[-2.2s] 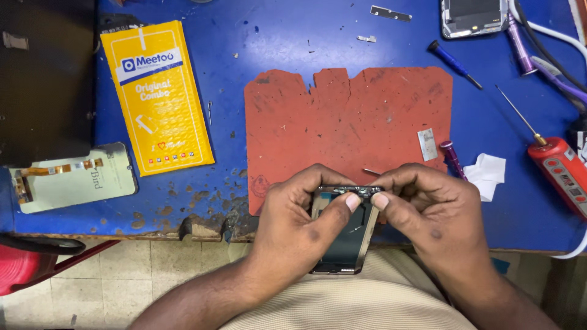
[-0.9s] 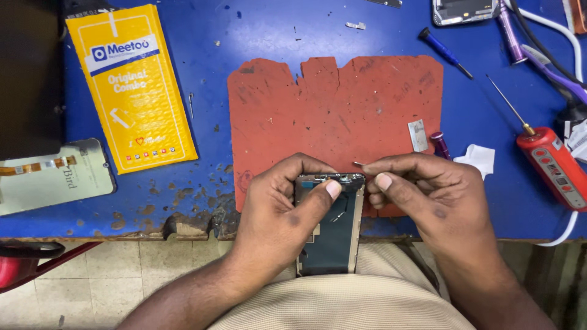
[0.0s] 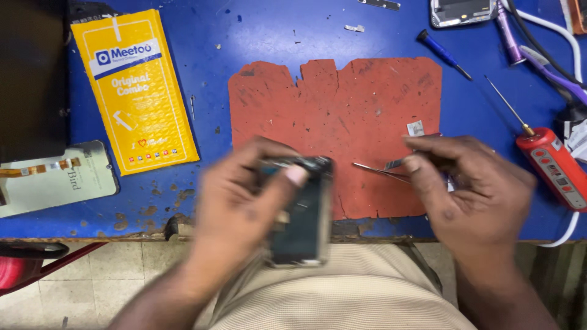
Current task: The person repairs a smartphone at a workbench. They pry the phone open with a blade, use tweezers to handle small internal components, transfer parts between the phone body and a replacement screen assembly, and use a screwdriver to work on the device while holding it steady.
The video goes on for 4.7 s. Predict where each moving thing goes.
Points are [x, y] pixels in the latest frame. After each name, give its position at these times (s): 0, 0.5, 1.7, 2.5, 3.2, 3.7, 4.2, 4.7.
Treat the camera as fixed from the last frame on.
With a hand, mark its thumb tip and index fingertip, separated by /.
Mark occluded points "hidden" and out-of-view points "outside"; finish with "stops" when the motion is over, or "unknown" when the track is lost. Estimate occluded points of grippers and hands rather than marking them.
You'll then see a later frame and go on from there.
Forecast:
black phone screen assembly: [299, 213] [283, 186] [302, 160] [302, 160] [286, 171] [287, 169] [287, 167] [288, 164]
metal tweezers: [393, 174] [400, 166] [351, 216] [358, 238] [359, 242] [376, 215] [394, 185] [416, 185]
purple precision screwdriver: [448, 165] [448, 165] [448, 165] [448, 165] [448, 165] [448, 165] [448, 165] [460, 162]
left hand: [298, 173]/[297, 165] [315, 160]/[316, 153] [301, 149]/[317, 126] [327, 212]/[340, 187] [325, 213]/[333, 185] [323, 211]/[333, 180] [324, 214]/[334, 178] [323, 201]/[338, 172]
right hand: [409, 159]/[411, 141] [397, 166]/[407, 159] [358, 219]/[342, 178] [362, 234]/[351, 195] [356, 243]/[349, 203] [369, 225]/[364, 196] [406, 209]/[416, 190] [463, 186]/[478, 153]

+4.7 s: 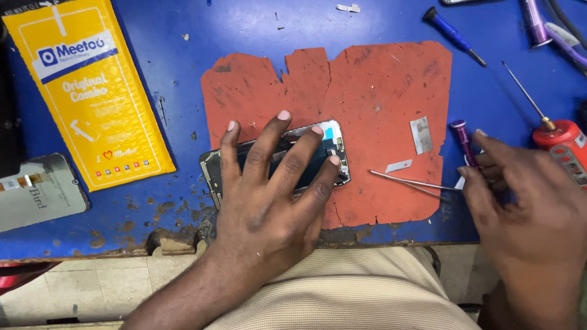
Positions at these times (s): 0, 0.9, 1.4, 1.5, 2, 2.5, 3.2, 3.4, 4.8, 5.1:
purple precision screwdriver: [469, 154] outside [476, 78] [475, 79] [469, 66] [478, 73] [471, 73] [498, 120] [414, 190] [416, 190]
left hand: [318, 197]/[333, 166] [322, 204]/[335, 166] [325, 205]/[337, 169] [324, 207]/[337, 169] [323, 206]/[337, 169] [325, 204]/[337, 168] [326, 203]/[338, 167] [325, 203]/[337, 168] [322, 201]/[336, 168] [322, 199]/[337, 166]
right hand: [469, 175]/[487, 139] outside [467, 84]/[526, 61] [467, 88]/[525, 66] [452, 74]/[516, 58] [457, 81]/[523, 63] [453, 78]/[518, 62] [473, 130]/[540, 120] [410, 198]/[462, 197] [410, 198]/[461, 197]

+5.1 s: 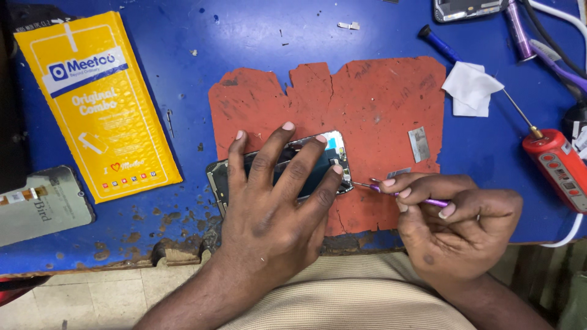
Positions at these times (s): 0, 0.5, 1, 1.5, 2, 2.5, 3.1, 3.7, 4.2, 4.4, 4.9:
black phone screen assembly: [280, 174] [281, 172] [283, 172] [283, 173] [283, 175] [283, 175] [283, 174] [283, 171] [285, 164] stops
purple precision screwdriver: [413, 196] [400, 199] [412, 197] [430, 178] [417, 188] [415, 187] [415, 188] [363, 197] [355, 181] stops
left hand: [321, 207]/[336, 174] [325, 202]/[337, 170] [327, 205]/[338, 171] [326, 207]/[338, 174] [325, 209]/[339, 174] [327, 209]/[339, 175] [326, 208]/[339, 175] [322, 204]/[336, 168] [326, 197]/[339, 163] [325, 199]/[338, 166] [325, 197]/[337, 167]
right hand: [406, 204]/[455, 202] [387, 208]/[414, 214] [399, 205]/[437, 201] [413, 181]/[470, 156] [398, 193]/[448, 169] [397, 192]/[447, 168] [397, 194]/[446, 171] [365, 216]/[378, 203] [356, 216]/[363, 192] [362, 218]/[362, 195] [367, 221]/[359, 193]

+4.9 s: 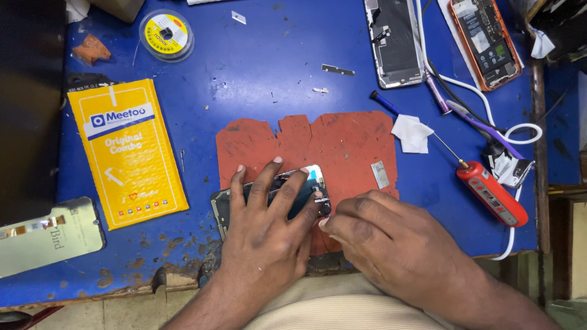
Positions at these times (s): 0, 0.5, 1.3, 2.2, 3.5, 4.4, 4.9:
black phone screen assembly: [271, 202] [272, 202] [274, 200] [276, 201] [269, 208] [269, 210] [269, 214]
purple precision screwdriver: [329, 214] [329, 216] [343, 216] [337, 215] [410, 135] [413, 165] [385, 190]
left hand: [307, 230]/[315, 203] [308, 230]/[314, 202] [308, 228]/[316, 198] [313, 229]/[317, 197] [305, 239]/[312, 211] [306, 242]/[314, 211] [304, 247]/[314, 215]
right hand: [342, 247]/[333, 220] [335, 239]/[338, 216] [340, 230]/[348, 210] [342, 229]/[351, 213] [398, 140]/[433, 128] [394, 167]/[436, 155] [374, 194]/[407, 180]

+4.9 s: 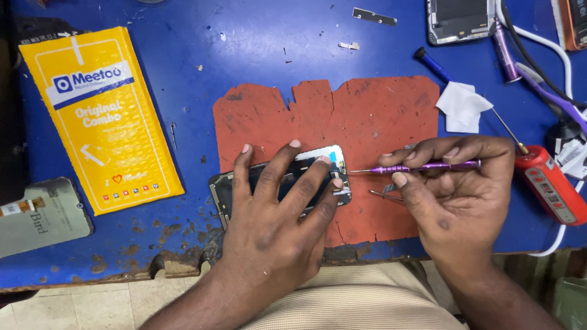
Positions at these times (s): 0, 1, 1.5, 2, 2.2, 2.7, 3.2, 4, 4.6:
purple precision screwdriver: [419, 168] [417, 171] [418, 175] [434, 176] [431, 182] [417, 192] [415, 190] [431, 175] [436, 155]
left hand: [318, 225]/[332, 192] [318, 228]/[334, 193] [319, 229]/[335, 194] [322, 226]/[336, 190] [324, 231]/[336, 193] [326, 231]/[336, 196] [325, 233]/[337, 195] [326, 236]/[337, 200] [327, 241]/[337, 204]
right hand: [404, 171]/[449, 157] [403, 176]/[447, 163] [401, 184]/[447, 166] [416, 182]/[469, 170] [407, 180]/[468, 173] [393, 190]/[442, 176] [388, 190]/[437, 176] [410, 182]/[466, 156] [422, 161]/[470, 130]

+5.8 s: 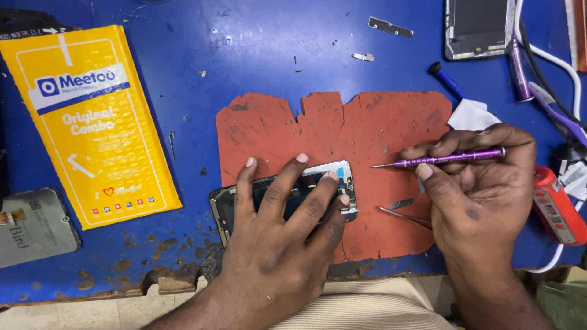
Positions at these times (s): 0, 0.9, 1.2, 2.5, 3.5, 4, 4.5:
purple precision screwdriver: [442, 159] [428, 202] [427, 202] [397, 210] [381, 188] [373, 187] [520, 144]
right hand: [425, 167]/[474, 148] [402, 200]/[464, 185] [402, 200]/[465, 187] [391, 211]/[408, 215] [388, 208]/[399, 200] [383, 216]/[397, 194] [473, 142]/[488, 130]

